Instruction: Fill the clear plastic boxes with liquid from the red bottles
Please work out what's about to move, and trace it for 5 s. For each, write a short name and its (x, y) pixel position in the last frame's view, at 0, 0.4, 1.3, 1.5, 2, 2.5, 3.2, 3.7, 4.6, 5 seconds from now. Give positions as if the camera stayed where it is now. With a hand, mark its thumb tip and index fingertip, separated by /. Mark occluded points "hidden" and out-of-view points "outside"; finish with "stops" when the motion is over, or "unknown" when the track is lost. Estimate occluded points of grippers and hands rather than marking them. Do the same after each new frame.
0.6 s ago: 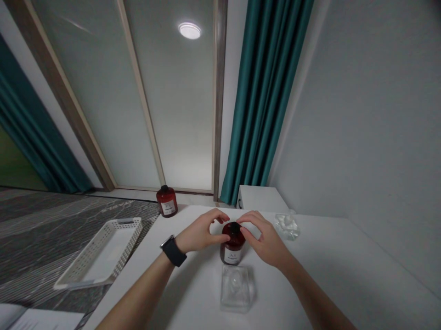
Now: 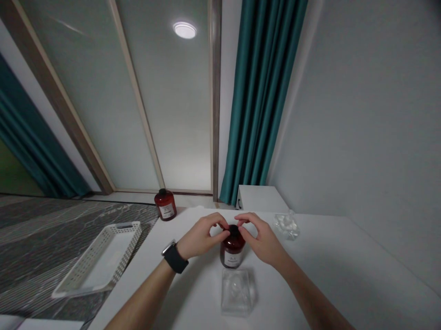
red bottle with white label: (233, 248) (233, 248) (233, 248) (233, 248) (233, 248) (233, 248) (233, 247) (232, 246) (195, 217) (190, 211)
small black bottle cap: (234, 229) (234, 229) (234, 230) (235, 229) (232, 228) (231, 229) (233, 229) (232, 228) (196, 203) (191, 197)
left hand: (228, 232)/(229, 231) (229, 232)/(231, 237) (226, 232)/(232, 237) (227, 233)/(233, 238) (226, 233)/(229, 239) (239, 234)/(233, 230) (238, 233)/(235, 230) (237, 232)/(234, 229) (184, 236)/(187, 237) (169, 218)/(157, 207)
right hand: (243, 227)/(235, 220) (236, 232)/(230, 219) (239, 233)/(239, 202) (238, 233)/(238, 205) (235, 234)/(235, 213) (236, 246)/(232, 216) (236, 245)/(232, 216) (236, 244)/(232, 215) (196, 212)/(196, 202) (191, 206)/(191, 196)

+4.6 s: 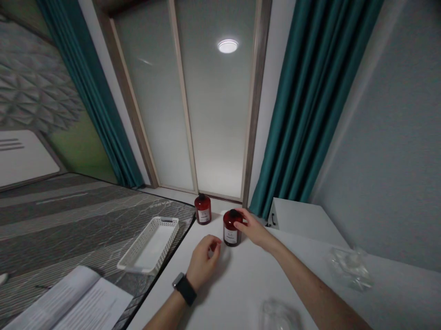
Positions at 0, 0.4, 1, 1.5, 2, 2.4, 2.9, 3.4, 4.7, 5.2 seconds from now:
red bottle with white label: (232, 228) (226, 220) (227, 219) (211, 214) (203, 209) stops
small black bottle cap: (233, 213) (226, 204) (226, 204) (211, 200) (202, 195) stops
red bottle with white label: (203, 210) (203, 209) (202, 219) (211, 257) (212, 257) (212, 256) (213, 257) (213, 256) (254, 250) (253, 252)
clear square plastic box: (279, 316) (279, 316) (279, 316) (279, 316) (279, 316) (279, 316) (279, 316) (279, 316) (279, 316) (264, 321)
left hand: (219, 245)/(222, 246) (206, 222)/(196, 209) (207, 222)/(199, 208) (215, 274)/(209, 241) (216, 278)/(213, 241) (216, 277)/(213, 240) (220, 278)/(213, 240) (219, 276)/(214, 239) (253, 254)/(238, 231) outside/(263, 294)
right hand: (233, 222)/(233, 211) (227, 215)/(227, 204) (228, 215)/(228, 204) (213, 210)/(213, 201) (204, 205)/(205, 197) (209, 223)/(211, 201) (208, 225)/(209, 207) (216, 223)/(214, 208) (305, 311)/(289, 287) outside/(268, 294)

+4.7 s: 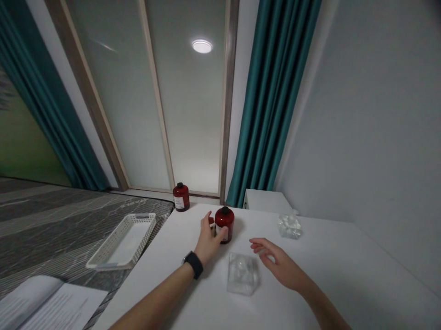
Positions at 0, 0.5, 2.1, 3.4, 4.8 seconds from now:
clear square plastic box: (243, 273) (231, 270) (176, 217) stops
left hand: (223, 227)/(212, 213) (227, 293)/(230, 252) (169, 224)/(169, 222) (190, 237)/(192, 221) (223, 250)/(231, 250)
right hand: (259, 257)/(250, 245) (244, 288)/(234, 253) (182, 235)/(180, 220) (192, 269)/(189, 249) (286, 229)/(306, 223)

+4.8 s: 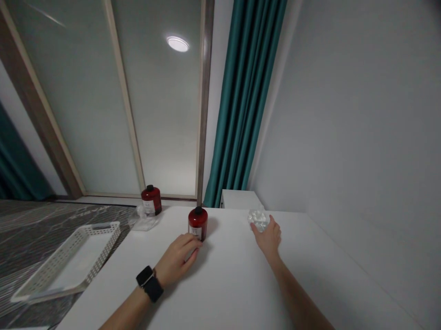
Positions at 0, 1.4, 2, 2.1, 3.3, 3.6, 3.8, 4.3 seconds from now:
clear square plastic box: (259, 220) (216, 254) (212, 268) (211, 269) stops
translucent white pump dispenser top: (262, 214) (217, 243) (212, 254) stops
left hand: (195, 250)/(203, 249) (205, 267)/(209, 246) (214, 263)/(218, 256) (215, 263)/(218, 258) (203, 272)/(206, 248) (203, 286)/(205, 255) stops
right hand: (255, 223)/(271, 216) (222, 265)/(224, 237) (220, 282)/(221, 238) (219, 283)/(220, 239) (221, 269)/(220, 237) (209, 272)/(209, 233) (208, 270)/(208, 233) (213, 269)/(214, 233)

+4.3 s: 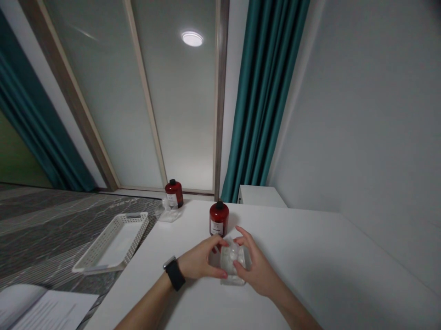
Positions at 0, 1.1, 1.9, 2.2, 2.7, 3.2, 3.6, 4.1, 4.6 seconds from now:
translucent white pump dispenser top: (234, 249) (237, 249) (242, 246) (252, 242) (254, 240) (256, 239) stops
right hand: (237, 264)/(236, 228) (236, 261)/(241, 228) (241, 255)/(245, 232) (250, 250)/(255, 233) (257, 242)/(262, 228) stops

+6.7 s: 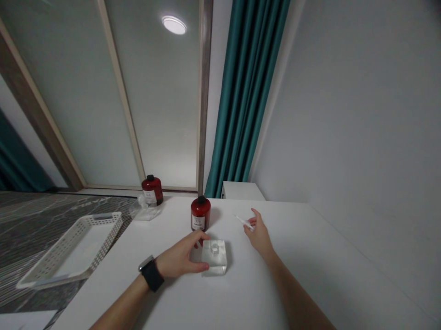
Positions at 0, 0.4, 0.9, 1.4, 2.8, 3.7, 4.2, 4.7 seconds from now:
red bottle with white label: (201, 214) (201, 214) (201, 214) (201, 214) (200, 216) (187, 231) (194, 229) (197, 231)
clear square plastic box: (214, 257) (214, 257) (214, 256) (215, 257) (232, 233) stops
left hand: (205, 268)/(209, 246) (205, 268)/(210, 245) (205, 267)/(210, 245) (208, 269)/(212, 243) (203, 215)/(193, 198) (193, 234)/(186, 212) (197, 237)/(194, 215) (201, 237)/(196, 217)
right hand: (246, 226)/(250, 211) (251, 224)/(254, 211) (252, 223)/(250, 213) (222, 265)/(222, 226) (230, 238)/(237, 213) (236, 231)/(236, 216) (201, 223)/(202, 204) (197, 224)/(205, 199)

